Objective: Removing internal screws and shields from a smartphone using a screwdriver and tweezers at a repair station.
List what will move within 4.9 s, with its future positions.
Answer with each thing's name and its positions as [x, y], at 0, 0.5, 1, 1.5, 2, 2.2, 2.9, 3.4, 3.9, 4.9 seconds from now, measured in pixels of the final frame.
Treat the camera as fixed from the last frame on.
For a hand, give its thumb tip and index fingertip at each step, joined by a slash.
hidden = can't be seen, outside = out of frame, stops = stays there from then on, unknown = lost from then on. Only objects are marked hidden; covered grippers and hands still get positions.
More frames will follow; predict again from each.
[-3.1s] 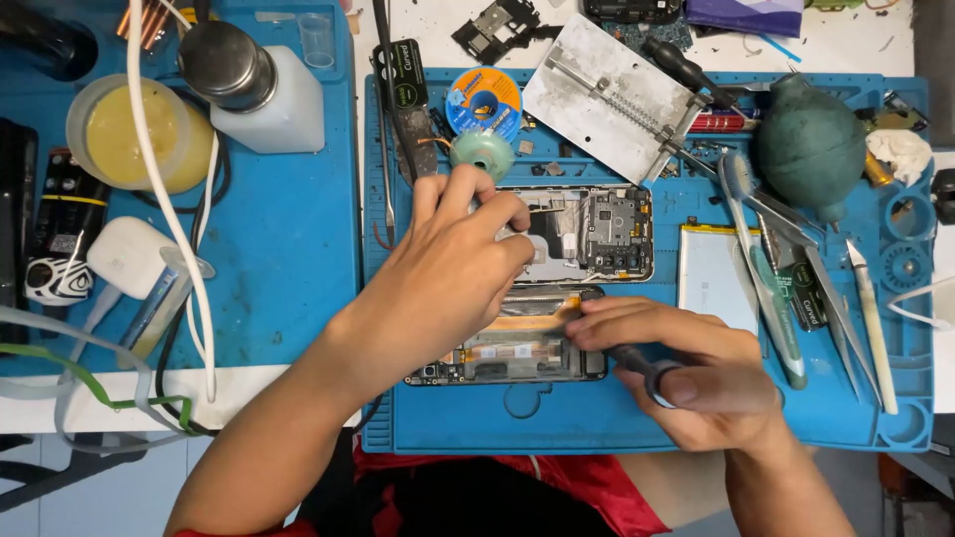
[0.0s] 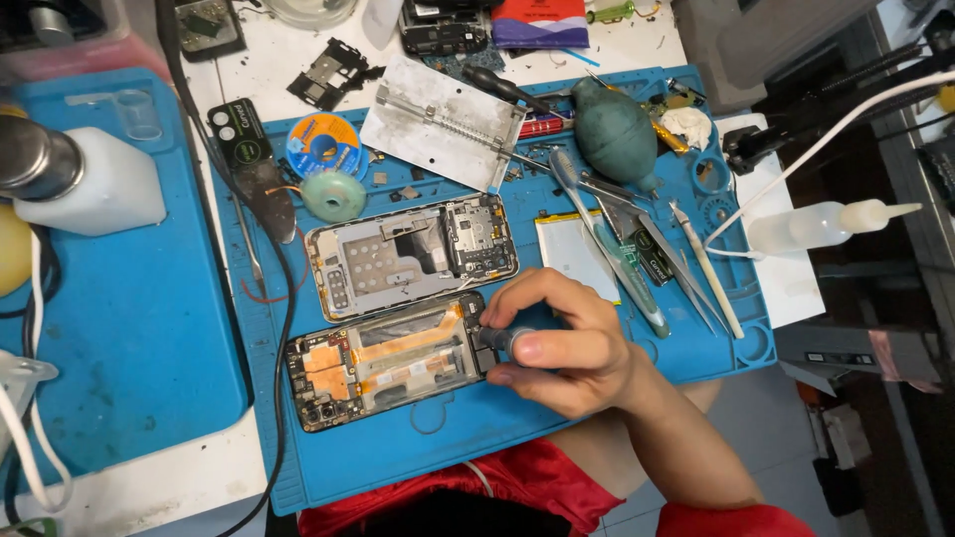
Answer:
grey precision screwdriver: [500, 340] [512, 340] [511, 336] [505, 327] [510, 318] [503, 320] [544, 297] [532, 309] [517, 343] [531, 325]
right hand: [493, 373]/[513, 356] [499, 371]/[524, 359] [507, 366]/[523, 336] [502, 364]/[544, 316] [517, 330]/[551, 305] [511, 351]/[532, 313] [535, 327]/[583, 269] [519, 337]/[555, 289] [524, 372]/[544, 350] [536, 352]/[571, 317]

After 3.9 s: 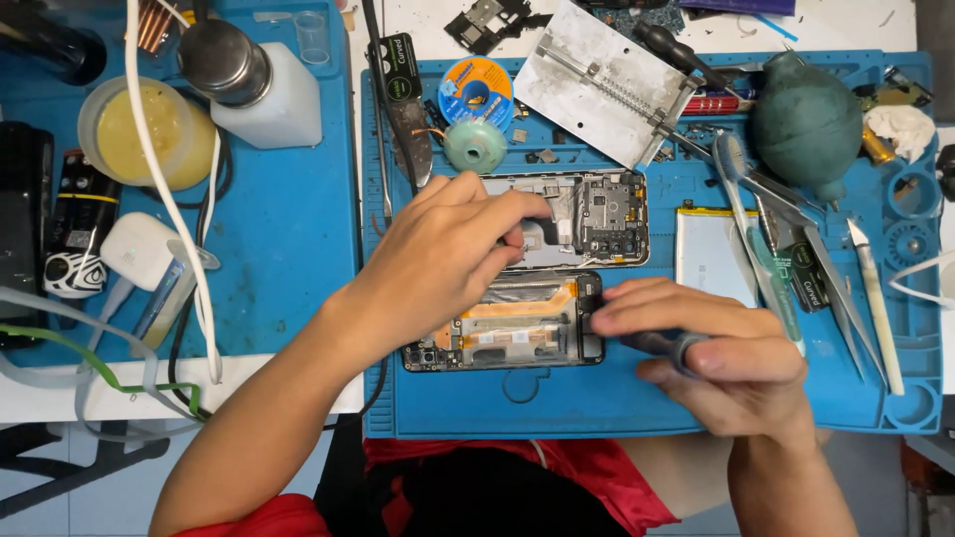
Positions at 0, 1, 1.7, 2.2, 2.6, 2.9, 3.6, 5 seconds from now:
grey precision screwdriver: [651, 342] [666, 325] [697, 353] [695, 355] [693, 349] [695, 350] [646, 405] [655, 404]
left hand: [515, 250]/[540, 218] [497, 241]/[535, 218] [569, 304]/[570, 295] [552, 280]/[535, 271] [507, 244]/[498, 236] [502, 244]/[495, 238] [503, 243]/[497, 247] [467, 256]/[528, 234]
right hand: [648, 373]/[688, 358] [658, 354]/[729, 329] [674, 368]/[787, 361] [668, 371]/[773, 353] [667, 371]/[772, 346] [670, 370]/[775, 345] [681, 460]/[643, 387] [686, 401]/[714, 437]

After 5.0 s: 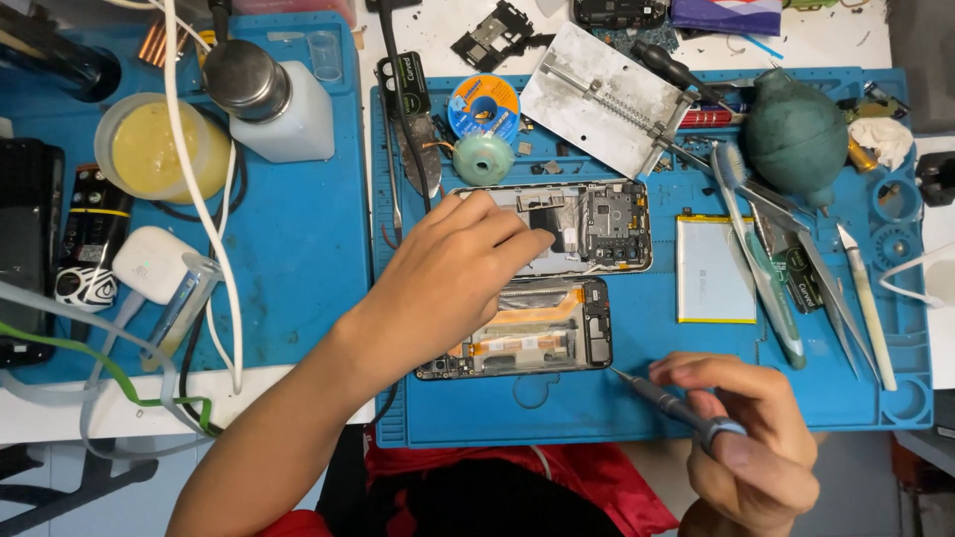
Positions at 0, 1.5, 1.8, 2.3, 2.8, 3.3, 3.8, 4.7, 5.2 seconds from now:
grey precision screwdriver: [671, 406] [681, 393] [681, 396] [700, 392] [677, 380] [646, 416] [646, 419] [656, 393] [656, 391]
left hand: [479, 266]/[540, 244] [592, 385]/[598, 363] [591, 383]/[593, 364] [606, 370]/[595, 362] [572, 323]/[553, 325] [571, 306]/[558, 301] [503, 255]/[534, 249] [572, 310]/[575, 295] [561, 312]/[571, 291]
right hand: [701, 402]/[732, 435] [708, 395]/[741, 408] [671, 404]/[744, 415] [675, 400]/[800, 421] [661, 398]/[751, 380] [669, 454]/[635, 421] [663, 447]/[629, 412] [696, 391]/[693, 402] [678, 405]/[703, 403]

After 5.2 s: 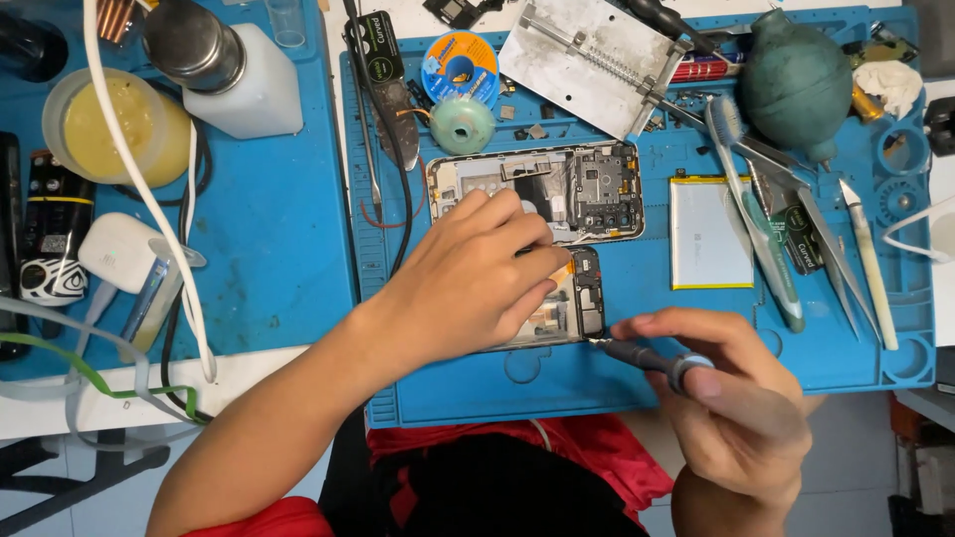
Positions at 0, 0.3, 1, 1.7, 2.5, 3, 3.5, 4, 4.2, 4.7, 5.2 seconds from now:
grey precision screwdriver: [646, 358] [697, 353] [709, 263] [695, 251] [671, 237] [662, 241] stops
opened black smartphone with orange flex cable: [506, 303] [506, 303] [506, 303] [506, 303] [525, 316] [547, 289] [538, 298] [531, 267] stops
long steel tweezers: [839, 264] [839, 264] [839, 264] [839, 264] [839, 264] [839, 264] [847, 230] [794, 228] [748, 103] [662, 21] [698, 8]
black plastic speaker cover: [589, 292] [589, 292] [589, 292] [589, 292] [589, 292] [606, 221] [589, 205] [563, 173] [564, 170] [575, 198] [566, 194]
left hand: [550, 281]/[559, 259] [572, 295]/[582, 279] [512, 222]/[502, 224] [547, 288]/[538, 245] [536, 289]/[514, 301] [522, 239]/[542, 175] [521, 226]/[571, 216] [541, 231]/[553, 211] [539, 229]/[556, 202] [539, 218]/[499, 264] [540, 213]/[495, 259]
right hand: [671, 372]/[694, 368] [678, 367]/[806, 381] [703, 281]/[835, 242] [688, 271]/[751, 225] [658, 245]/[665, 217] [837, 251]/[831, 225] [842, 260]/[843, 230] [813, 243]/[784, 211] [757, 179]/[750, 53] [673, 56]/outside [664, 83]/outside

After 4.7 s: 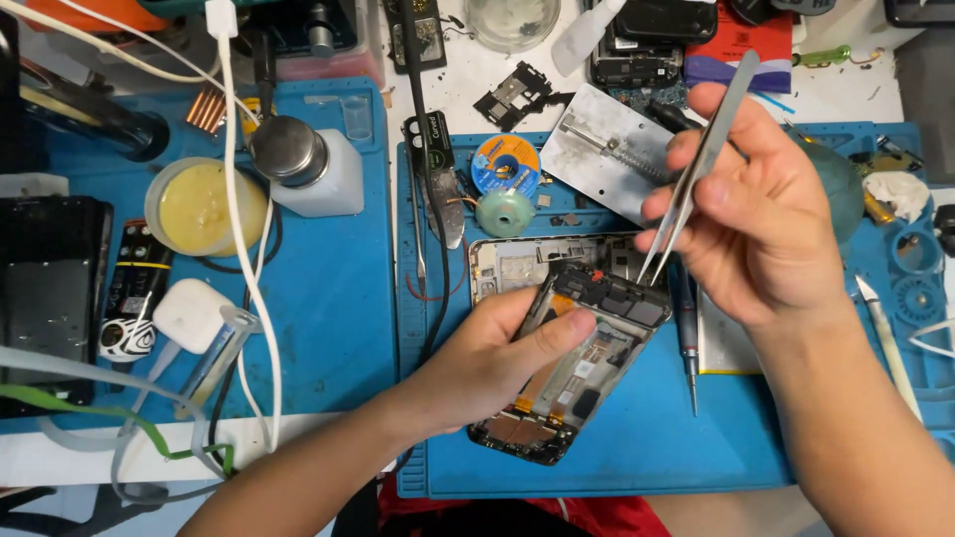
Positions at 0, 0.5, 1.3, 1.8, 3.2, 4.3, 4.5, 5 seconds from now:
opened black smartphone with orange flex cable: [567, 362] [568, 353] [567, 355] [567, 357] [492, 292] [522, 322] [528, 329] [535, 337]
long steel tweezers: [698, 167] [734, 161] [725, 175] [722, 174] [721, 153] [718, 146] [729, 145] [740, 153]
black plastic speaker cover: [612, 294] [603, 288] [602, 287] [609, 289] [628, 254] [632, 271] stops
left hand: [584, 319]/[543, 356] [583, 311]/[538, 349] [581, 305]/[544, 347] [580, 303]/[558, 346] [494, 238]/[517, 235] [535, 278]/[548, 278] [547, 289]/[551, 296] [559, 294]/[576, 297]
right hand: [706, 189]/[697, 101] [697, 209]/[728, 108] [683, 225]/[713, 126] [675, 229]/[703, 136] [685, 188]/[706, 117] [678, 188]/[703, 112] [687, 185]/[713, 111] [701, 194]/[725, 114]

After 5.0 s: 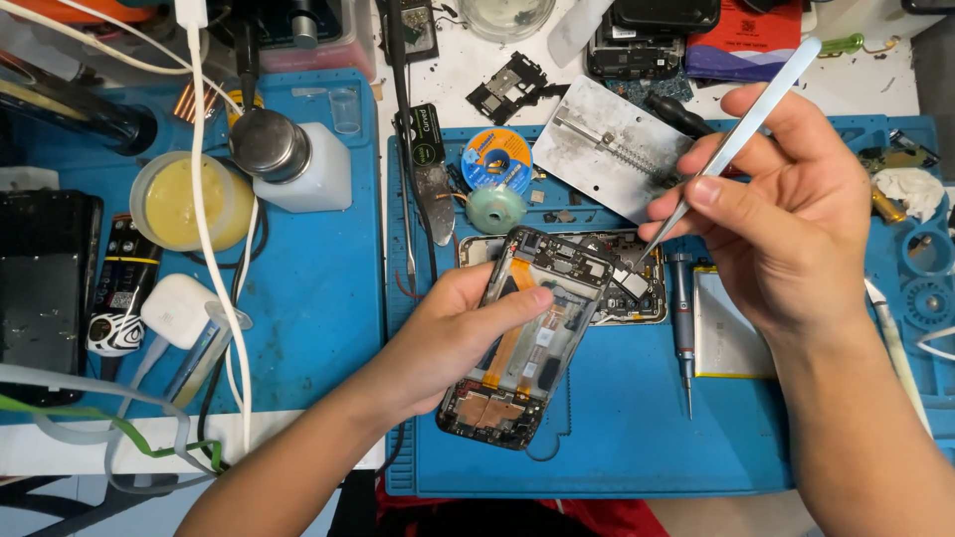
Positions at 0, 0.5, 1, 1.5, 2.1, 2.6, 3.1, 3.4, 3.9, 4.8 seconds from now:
opened black smartphone with orange flex cable: [522, 337] [523, 340] [525, 339] [527, 344] [530, 365] [526, 364] [529, 367] stops
long steel tweezers: [730, 148] [712, 187] [647, 236] [630, 243] [622, 267] [723, 156] [710, 181] [698, 201] [681, 191] [666, 196]
left hand: [547, 293]/[565, 296] [548, 297]/[560, 303] [549, 298]/[568, 292] [556, 310]/[572, 300] [557, 302]/[519, 335] [551, 293]/[496, 333] [552, 293]/[500, 333] [552, 296]/[501, 333] [557, 302]/[515, 340] [562, 305]/[507, 345]
right hand: [695, 190]/[722, 106] [676, 215]/[686, 182] [614, 280]/[609, 254] [602, 287]/[602, 261] [596, 308]/[586, 289] [720, 181]/[714, 128] [678, 212]/[714, 150] [667, 235]/[692, 180] [657, 217]/[680, 168] [654, 214]/[664, 165]

